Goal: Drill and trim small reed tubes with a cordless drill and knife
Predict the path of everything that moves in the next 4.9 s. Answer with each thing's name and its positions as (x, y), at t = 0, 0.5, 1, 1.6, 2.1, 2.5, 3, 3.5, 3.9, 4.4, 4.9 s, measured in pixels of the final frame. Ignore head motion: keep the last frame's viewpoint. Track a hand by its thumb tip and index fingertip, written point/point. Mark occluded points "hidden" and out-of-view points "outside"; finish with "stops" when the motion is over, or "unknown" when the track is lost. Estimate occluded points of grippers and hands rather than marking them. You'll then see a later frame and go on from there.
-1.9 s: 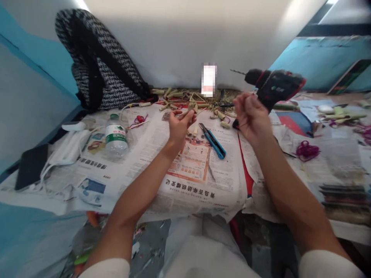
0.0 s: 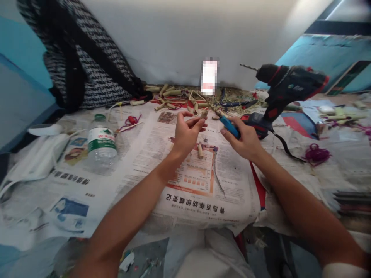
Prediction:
blue utility knife: (228, 124) (218, 125) (223, 135) (226, 132) (228, 133) (227, 133) (227, 136) (230, 129) (233, 127) (236, 118) (246, 116)
small reed tube: (198, 118) (197, 120) (200, 127) (206, 124) (206, 124) (206, 125) (206, 128) (208, 128) (207, 125) (209, 120) (213, 117)
left hand: (207, 117)/(193, 115) (206, 123)/(193, 118) (209, 124)/(197, 117) (221, 121)/(201, 120) (218, 124)/(200, 120) (217, 126)/(202, 120) (218, 130)/(206, 125) (220, 126)/(202, 123) (222, 122)/(204, 122) (217, 119)/(206, 121) (219, 117)/(206, 119)
right hand: (223, 130)/(225, 123) (217, 135)/(223, 135) (218, 138)/(219, 131) (216, 137)/(225, 137) (227, 138)/(227, 137) (228, 138)/(227, 137) (230, 139)/(227, 137) (239, 131)/(232, 129) (245, 122)/(237, 125) (250, 116)/(245, 117) (250, 114)/(248, 115)

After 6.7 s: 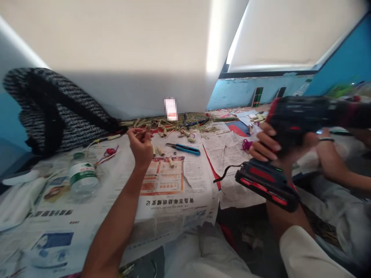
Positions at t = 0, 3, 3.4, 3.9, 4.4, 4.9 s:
black and red cordless drill: (287, 145) hidden (306, 208) (213, 122) (208, 120) (210, 124)
small reed tube: (142, 134) (164, 186) (161, 201) (160, 141) (163, 136) (158, 137)
left hand: (149, 130)/(139, 132) (173, 189)/(160, 182) (170, 203)/(158, 196) (169, 138)/(159, 137) (172, 134)/(162, 133) (167, 133)/(158, 133)

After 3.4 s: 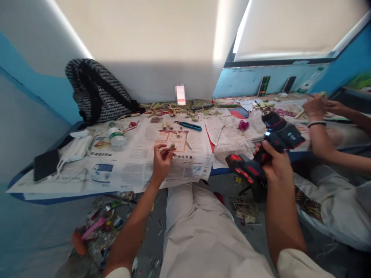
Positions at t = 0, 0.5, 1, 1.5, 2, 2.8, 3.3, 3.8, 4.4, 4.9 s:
blue utility knife: (188, 126) (188, 126) (188, 126) (188, 126) (188, 126) (185, 124) (193, 112) (189, 116) stops
black and red cordless drill: (267, 151) (213, 101) (210, 101) (211, 103) stops
small reed tube: (169, 148) (170, 112) (173, 111) (170, 112) (171, 113) (171, 113) (169, 111) (173, 112) (172, 114) (176, 118)
left hand: (175, 149)/(167, 147) (177, 111)/(170, 110) (180, 110)/(173, 110) (176, 109)/(169, 109) (177, 110)/(170, 110) (176, 111)/(170, 110) (177, 110)/(168, 108) (181, 112)/(172, 109) (181, 116)/(171, 114) (183, 119)/(181, 121)
right hand: (260, 141)/(264, 141) (206, 98)/(211, 98) (205, 99)/(209, 99) (218, 94)/(229, 85) (203, 103)/(207, 102) (184, 124)/(186, 121) (192, 116)/(191, 113) (193, 118)/(193, 116) (194, 115)/(194, 116) (189, 120)/(190, 116)

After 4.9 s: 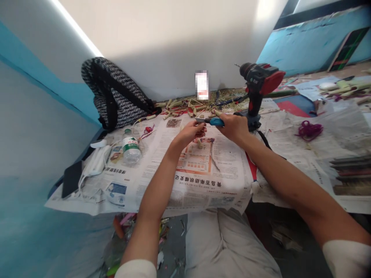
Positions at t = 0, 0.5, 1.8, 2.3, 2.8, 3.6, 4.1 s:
blue utility knife: (214, 121) (212, 124) (218, 128) stops
small reed tube: (198, 124) (196, 122) (195, 116) (194, 118) (195, 121) (195, 119) (198, 116)
right hand: (215, 124)/(217, 116) (206, 128)/(216, 127) unknown

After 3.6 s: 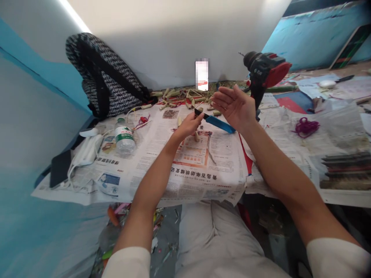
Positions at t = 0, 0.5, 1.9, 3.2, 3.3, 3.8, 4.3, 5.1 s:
blue utility knife: (216, 122) (214, 120) (209, 115) (211, 111) (211, 111) (212, 116) (212, 112) (212, 117)
left hand: (204, 113)/(200, 119) (205, 112)/(200, 118) (206, 110)/(197, 115) (209, 106)/(195, 116) unknown
right hand: (232, 81)/(219, 90) (219, 91)/(215, 102) (203, 120)/(211, 122) (207, 113)/(212, 115) (206, 113)/(212, 118) (206, 122)/(217, 124) (209, 117)/(215, 121) (207, 124)/(216, 126)

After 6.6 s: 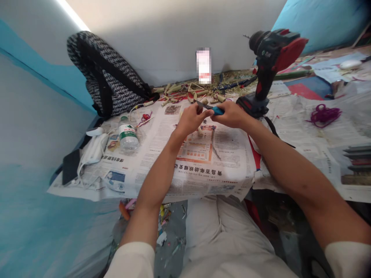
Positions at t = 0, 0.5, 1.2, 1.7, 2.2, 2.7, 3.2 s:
blue utility knife: (214, 110) (215, 110) (215, 109) (214, 107) (213, 107) (214, 105) (226, 91)
left hand: (213, 110)/(198, 115) (214, 110)/(199, 115) (216, 109)/(200, 115) (214, 104)/(202, 114) (210, 107)/(202, 115) (214, 104)/(202, 115) (213, 99)/(198, 112)
right hand: (212, 118)/(222, 118) (213, 118)/(223, 118) (213, 117)/(223, 117) (213, 112)/(218, 116) (211, 109)/(215, 112) (219, 109)/(219, 108) (228, 95)/(230, 95)

